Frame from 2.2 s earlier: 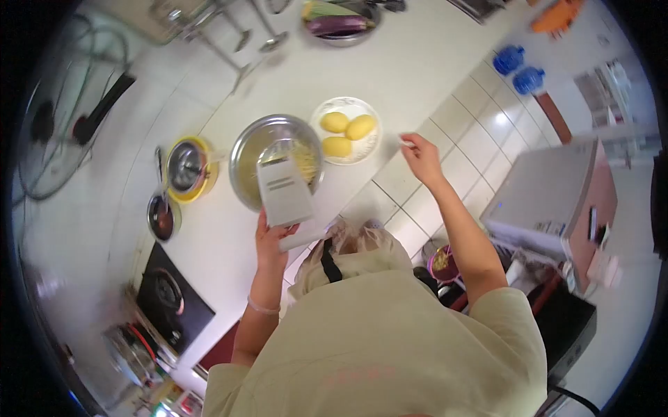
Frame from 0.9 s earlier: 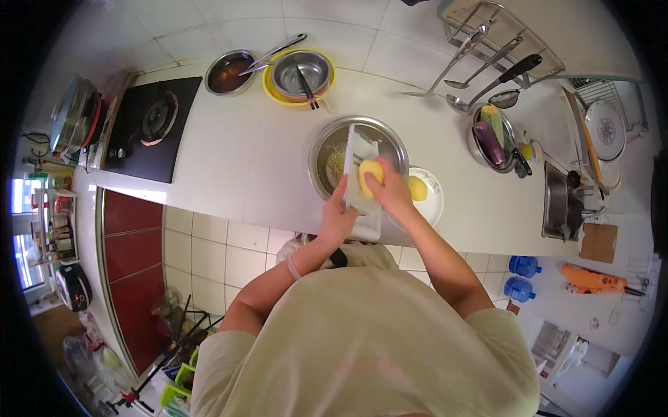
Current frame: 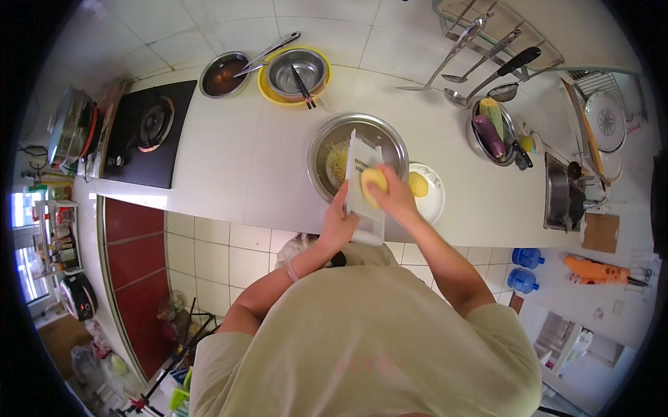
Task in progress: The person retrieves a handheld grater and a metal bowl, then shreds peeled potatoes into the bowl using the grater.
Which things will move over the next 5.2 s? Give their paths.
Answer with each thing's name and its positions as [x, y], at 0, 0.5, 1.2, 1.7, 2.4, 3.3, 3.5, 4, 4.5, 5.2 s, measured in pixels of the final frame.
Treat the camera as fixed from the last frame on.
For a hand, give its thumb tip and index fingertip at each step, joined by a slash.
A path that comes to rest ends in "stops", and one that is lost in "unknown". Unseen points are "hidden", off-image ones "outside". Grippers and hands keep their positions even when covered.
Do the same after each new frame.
white handheld grater: [365, 190] [370, 189] [376, 194] [372, 189] [377, 190] [380, 193] [369, 188] [372, 186] stops
peeled potato: [374, 185] [379, 191] [388, 160] [379, 155] [387, 151] [393, 135] [375, 184] [380, 181] [379, 177] [381, 171]
left hand: [354, 214]/[349, 179] [355, 219]/[353, 184] [360, 226]/[360, 189] [357, 222]/[356, 183] [360, 222]/[360, 185] [362, 226]/[363, 188] [356, 217]/[352, 181] [360, 218]/[357, 179] stops
right hand: [369, 185]/[378, 166] [376, 185]/[387, 167] [386, 157]/[397, 146] [377, 151]/[389, 140] [384, 147]/[397, 140] [390, 129]/[402, 126] [372, 177]/[383, 164] [375, 178]/[385, 163] [375, 175]/[386, 161] [376, 169]/[388, 153]

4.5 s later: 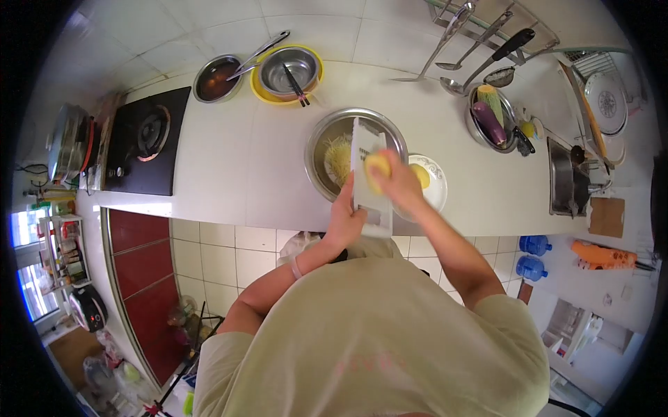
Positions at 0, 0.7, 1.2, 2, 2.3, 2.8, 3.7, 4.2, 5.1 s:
peeled potato: [377, 171] [378, 165] [374, 166] [380, 137] [373, 153] [378, 155] [370, 184] [372, 181] [377, 168]
right hand: [372, 169]/[383, 154] [373, 163]/[384, 146] [366, 168]/[376, 153] [379, 129]/[390, 123] [370, 149]/[379, 135] [375, 151]/[385, 138] [367, 175]/[374, 160] [370, 174]/[378, 161] [375, 165]/[381, 157]

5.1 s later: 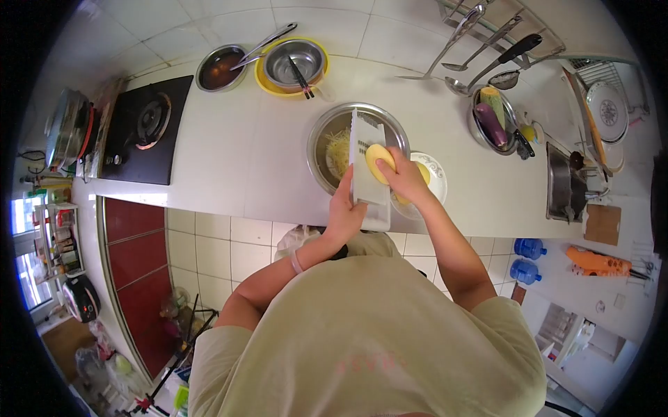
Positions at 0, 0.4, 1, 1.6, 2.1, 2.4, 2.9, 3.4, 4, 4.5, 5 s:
peeled potato: [380, 163] [389, 122] [373, 156] [373, 161] [372, 169] [382, 135] [381, 141] [380, 153] [375, 177] stops
right hand: [378, 159]/[385, 152] [390, 118]/[401, 126] [374, 153]/[387, 155] [372, 160]/[386, 162] [371, 170]/[386, 170] [383, 133]/[395, 138] [382, 141]/[395, 144] [380, 152]/[391, 152] [374, 171]/[386, 171] stops

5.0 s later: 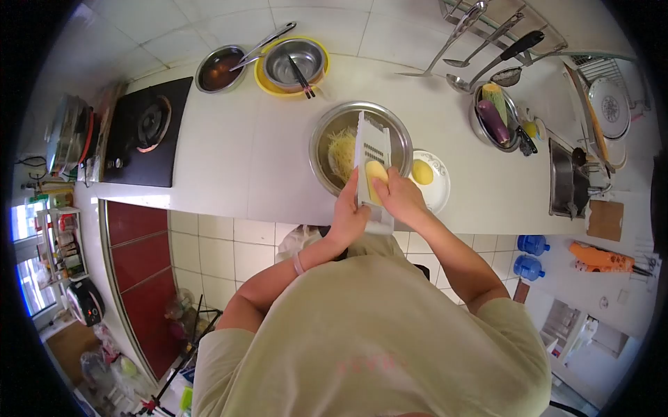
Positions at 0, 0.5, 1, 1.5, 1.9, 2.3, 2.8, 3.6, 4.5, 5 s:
white handheld grater: [374, 172] [369, 169] [370, 171] [374, 173] [386, 182] [378, 176] [377, 169] [380, 177] [374, 174] [374, 172]
peeled potato: [376, 178] [374, 175] [377, 171] [380, 156] [393, 116] [378, 138] [377, 139] [387, 129] [372, 136] [378, 152]
right hand: [377, 174]/[390, 175] [374, 176]/[387, 173] [377, 172]/[390, 172] [381, 156]/[394, 158] [390, 117]/[402, 124] [380, 135]/[392, 137] [376, 147]/[388, 152] [391, 117]/[400, 123] [376, 122]/[387, 128] [376, 150]/[388, 149]

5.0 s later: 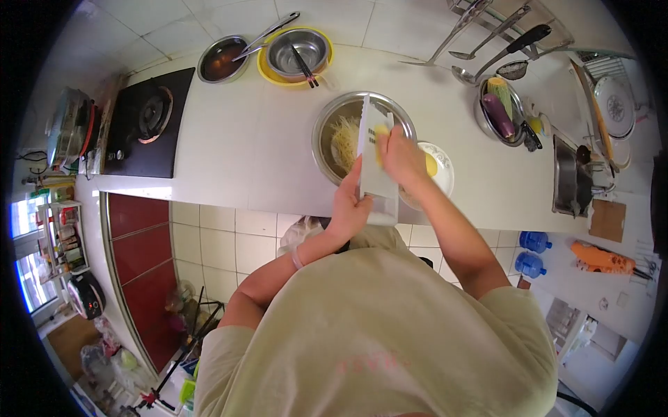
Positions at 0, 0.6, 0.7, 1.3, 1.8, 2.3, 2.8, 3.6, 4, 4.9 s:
peeled potato: [382, 142] [384, 129] [380, 126] [377, 131] [379, 116] [384, 130] [385, 115] [382, 134] [376, 158] [374, 162]
right hand: [380, 139]/[393, 139] [384, 127]/[395, 129] [383, 123]/[393, 125] [378, 121]/[388, 124] [368, 120]/[381, 118] [384, 135]/[386, 128] [391, 111]/[397, 113] [388, 135]/[394, 135] [383, 160]/[390, 159] [379, 164]/[386, 164]

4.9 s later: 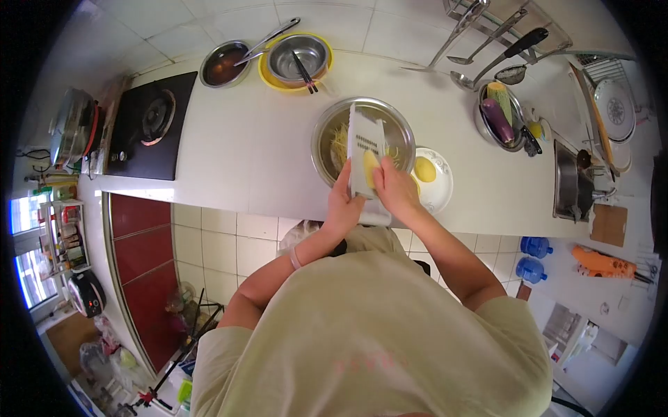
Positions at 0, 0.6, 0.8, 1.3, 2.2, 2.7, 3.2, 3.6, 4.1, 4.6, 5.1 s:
white handheld grater: [367, 164] [376, 169] [375, 169] [373, 167] [383, 177] [378, 171] [377, 172] [382, 175] [382, 176] [376, 169] [375, 164]
peeled potato: [371, 168] [376, 131] [378, 141] [376, 150] [388, 127] [382, 129] [379, 129] [378, 122] [378, 126] [375, 135] [373, 136]
left hand: [360, 198]/[354, 159] [365, 206]/[360, 167] [366, 205]/[361, 166] [365, 201]/[358, 161] [368, 212]/[365, 172] [365, 206]/[360, 165] [366, 207]/[359, 167] [368, 210]/[363, 169] [371, 210]/[365, 169] [367, 204]/[359, 164] [368, 202]/[358, 162]
right hand: [376, 169]/[383, 169] [379, 134]/[386, 134] [384, 142]/[390, 143] [382, 151]/[388, 151] [393, 126]/[397, 129] [386, 129]/[390, 132] [387, 128]/[387, 131] [382, 121]/[386, 126] [381, 128]/[384, 130] [380, 131]/[384, 134] [377, 139]/[380, 141]

